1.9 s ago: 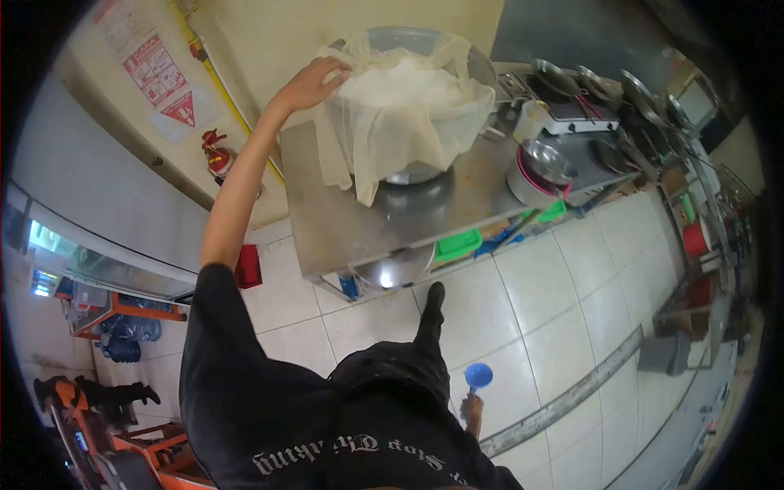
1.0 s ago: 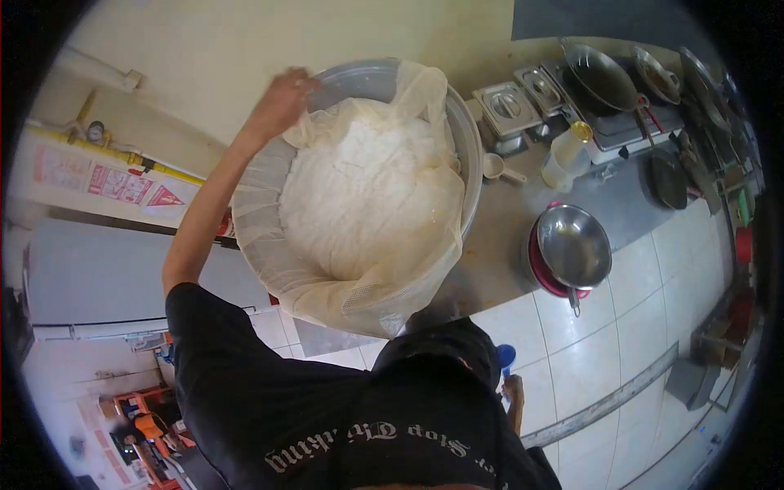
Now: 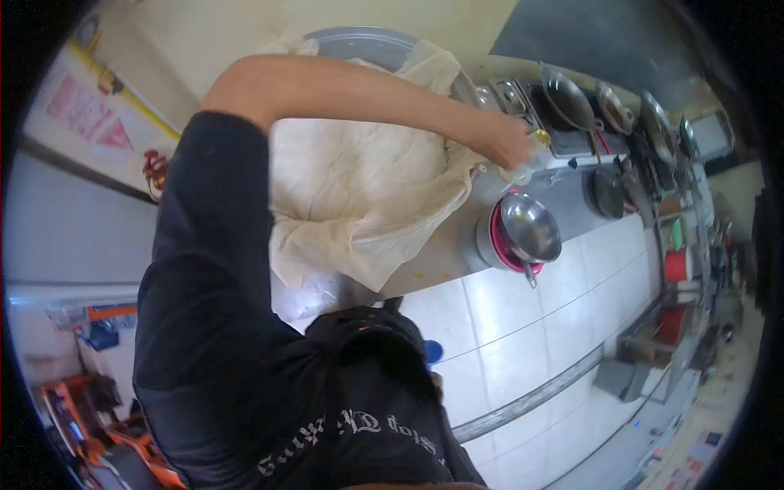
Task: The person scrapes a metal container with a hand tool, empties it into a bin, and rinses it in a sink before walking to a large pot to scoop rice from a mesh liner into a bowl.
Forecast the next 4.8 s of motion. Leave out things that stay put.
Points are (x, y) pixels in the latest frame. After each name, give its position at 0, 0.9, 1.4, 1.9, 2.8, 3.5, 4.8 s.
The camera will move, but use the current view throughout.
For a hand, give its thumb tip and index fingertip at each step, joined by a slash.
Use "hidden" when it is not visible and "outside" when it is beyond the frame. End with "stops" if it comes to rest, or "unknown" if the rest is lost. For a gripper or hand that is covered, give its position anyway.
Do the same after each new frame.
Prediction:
blue plastic scoop: (432, 353) (381, 93) (353, 135) (352, 150) (399, 126) (334, 156) (370, 136)
cream mesh liner cloth: (368, 184) (339, 172) stops
left hand: (500, 152)/(501, 150) (274, 316)/(264, 300) (281, 296)/(269, 273) (306, 311)/(297, 282) (315, 294)/(293, 261) (309, 296)/(289, 257) (310, 289)/(293, 254)
right hand: (426, 371)/(425, 373) (403, 88)/(398, 78) (367, 123)/(363, 109) (370, 134)/(356, 117) (413, 111)/(408, 98) (332, 126)/(337, 113) (393, 125)/(393, 116)

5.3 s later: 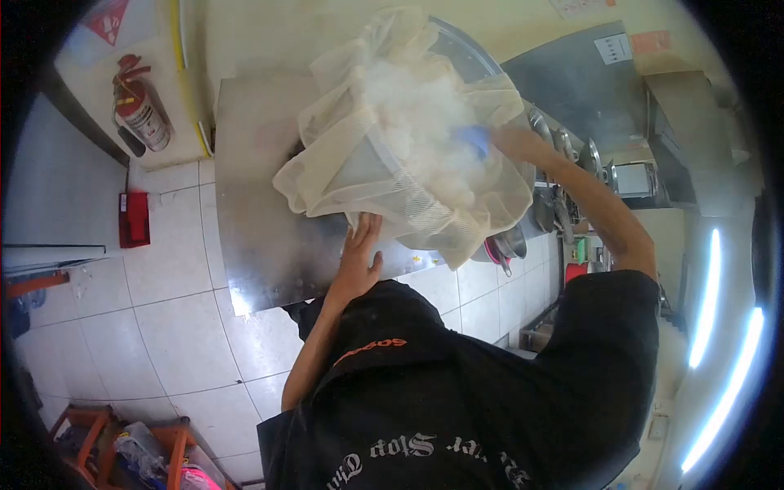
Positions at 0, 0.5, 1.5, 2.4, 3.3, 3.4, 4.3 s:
blue plastic scoop: (473, 140) (427, 147) (389, 79) (460, 137) (515, 133) (522, 141) (491, 125)
cream mesh liner cloth: (404, 145) (404, 145) (404, 145) (404, 145) (401, 152) (420, 151) (415, 147)
left hand: (379, 257)/(378, 215) (383, 260)/(384, 213) (369, 259)/(374, 224) (369, 253)/(365, 219) (399, 52)/(408, 44) (420, 22)/(436, 20) (449, 64)/(453, 57)
right hand: (488, 135)/(483, 127) (450, 162)/(440, 163) (414, 76)/(413, 77) (483, 135)/(484, 135) (536, 144)/(537, 133) (540, 153)/(541, 142) (512, 131)/(514, 125)

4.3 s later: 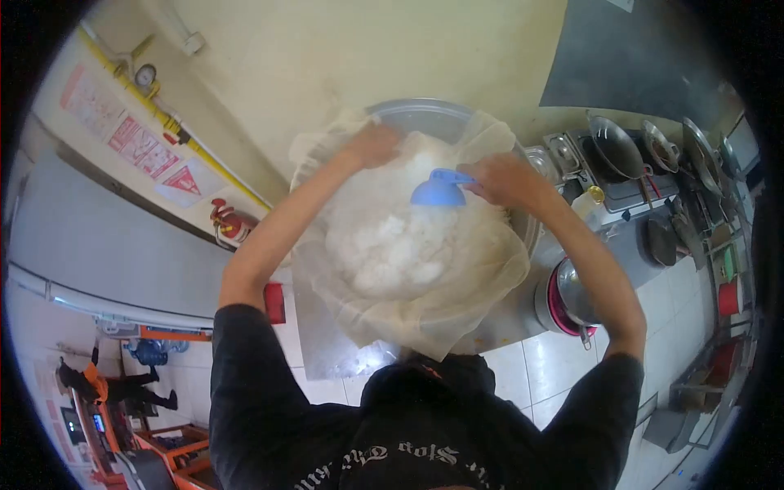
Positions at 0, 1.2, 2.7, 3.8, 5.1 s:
blue plastic scoop: (440, 190) (429, 144) (408, 171) (367, 206) (348, 204)
left hand: (397, 143)/(402, 132) (339, 74)/(348, 51) (302, 318)/(287, 314) stops
right hand: (471, 183)/(476, 173) (449, 138)/(454, 137) (419, 165)/(420, 165) (392, 195)/(371, 179) (362, 191)/(365, 182)

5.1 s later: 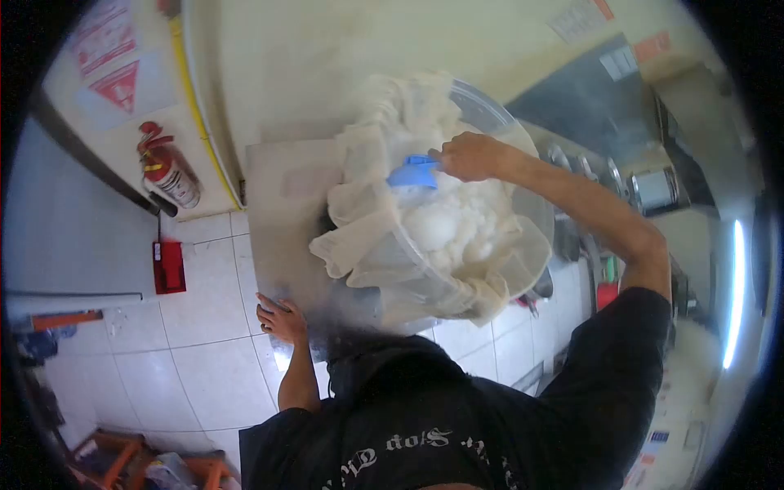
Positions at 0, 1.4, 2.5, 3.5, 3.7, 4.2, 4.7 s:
blue plastic scoop: (415, 173) (462, 231) (500, 164) (520, 176) (507, 160) (474, 158) (481, 175)
right hand: (447, 166)/(444, 156) (509, 238)/(495, 212) (515, 161)/(518, 158) (543, 190)/(547, 175) (528, 164)/(529, 162) (483, 151)/(499, 155) (502, 189)/(502, 177)

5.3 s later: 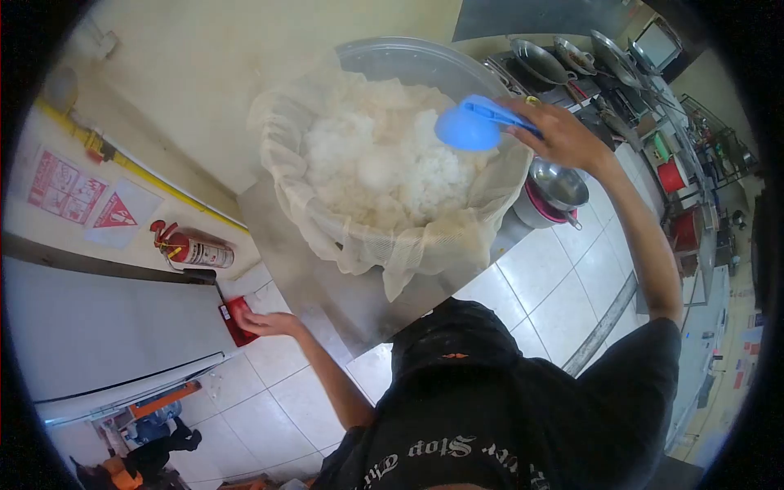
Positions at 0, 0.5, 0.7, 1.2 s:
blue plastic scoop: (473, 124) (587, 137) (635, 210) (588, 149)
cream mesh liner cloth: (386, 178) (396, 171) (411, 157) (451, 145)
left hand: (244, 312)/(237, 306) (384, 99)/(381, 91) (396, 59)/(401, 57) (504, 2)/outside
right hand: (518, 131)/(504, 102) (618, 154)/(616, 134) (648, 227)/(651, 216) (612, 164)/(611, 148)

